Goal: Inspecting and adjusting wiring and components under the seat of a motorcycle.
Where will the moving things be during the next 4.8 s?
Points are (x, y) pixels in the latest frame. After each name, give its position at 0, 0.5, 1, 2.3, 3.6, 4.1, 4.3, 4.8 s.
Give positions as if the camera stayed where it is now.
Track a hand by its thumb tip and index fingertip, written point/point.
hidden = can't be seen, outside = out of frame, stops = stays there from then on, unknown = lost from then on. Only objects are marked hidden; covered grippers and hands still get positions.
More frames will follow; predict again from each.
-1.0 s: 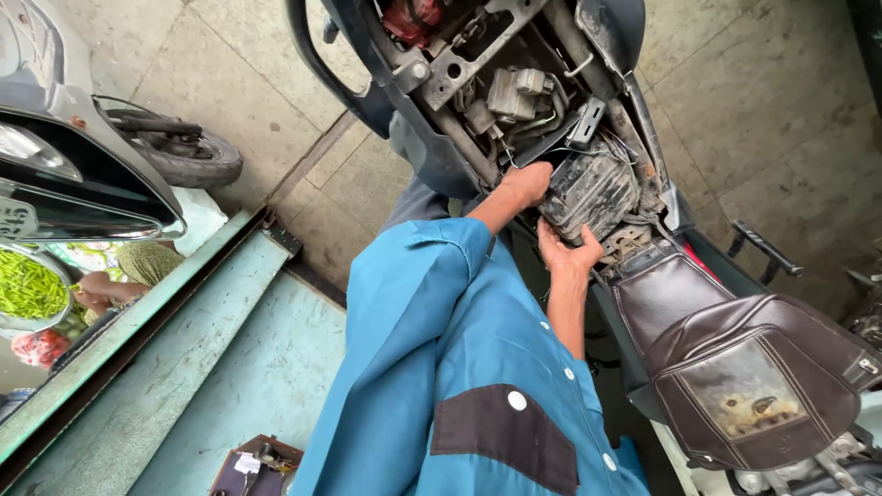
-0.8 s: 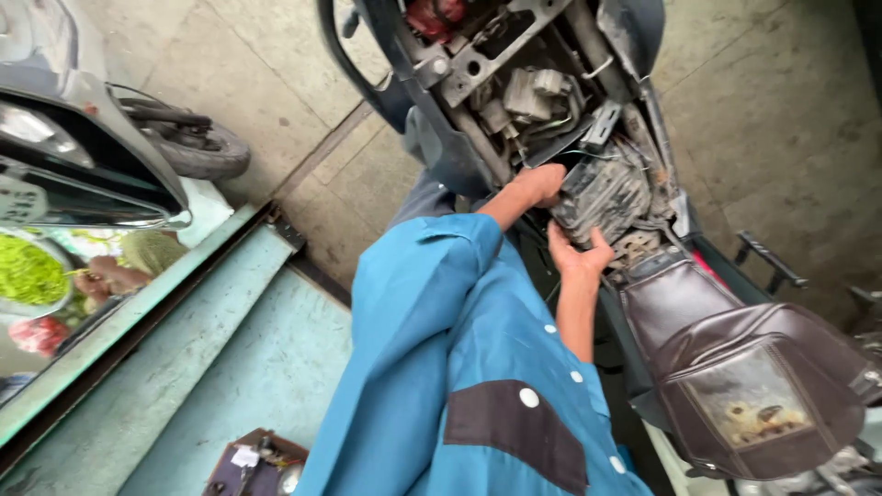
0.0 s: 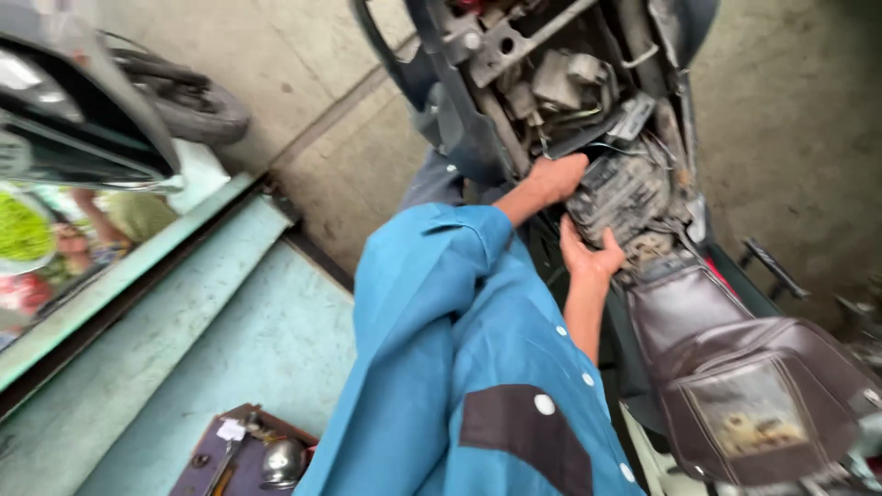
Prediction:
left hand: (573, 174)/(574, 171) (576, 176)/(580, 171) (581, 191)/(589, 180) (569, 133)/(574, 119) (579, 188)/(583, 169) (598, 200)/(581, 180) (603, 195)/(581, 177) (593, 183)/(572, 165)
right hand: (608, 221)/(589, 206) (609, 223)/(592, 206) (610, 230)/(591, 207) (610, 232)/(583, 207) (623, 225)/(597, 198) (627, 232)/(605, 201) (612, 220)/(586, 208) (625, 234)/(616, 232)

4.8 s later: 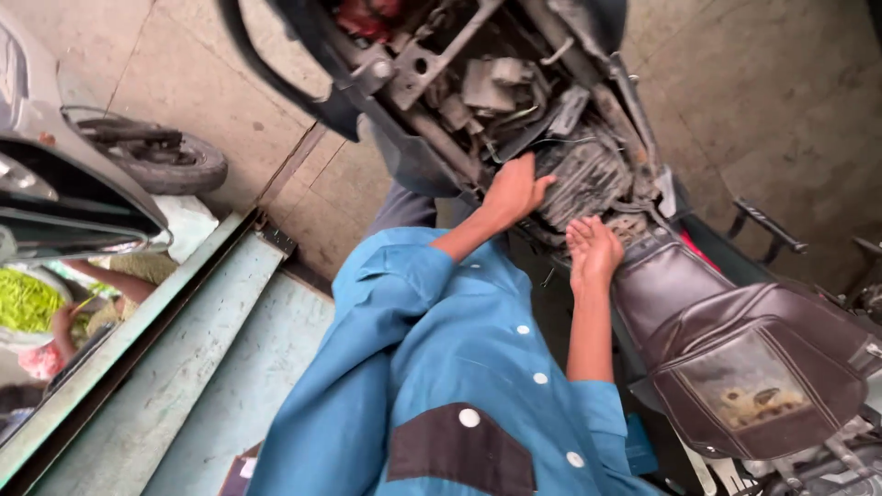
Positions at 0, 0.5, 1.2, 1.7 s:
left hand: (555, 177)/(531, 162) (546, 182)/(532, 153) (559, 178)/(554, 146) (571, 180)/(582, 153)
right hand: (600, 220)/(591, 220) (585, 204)/(590, 204) (580, 210)/(608, 202) (565, 249)/(574, 242)

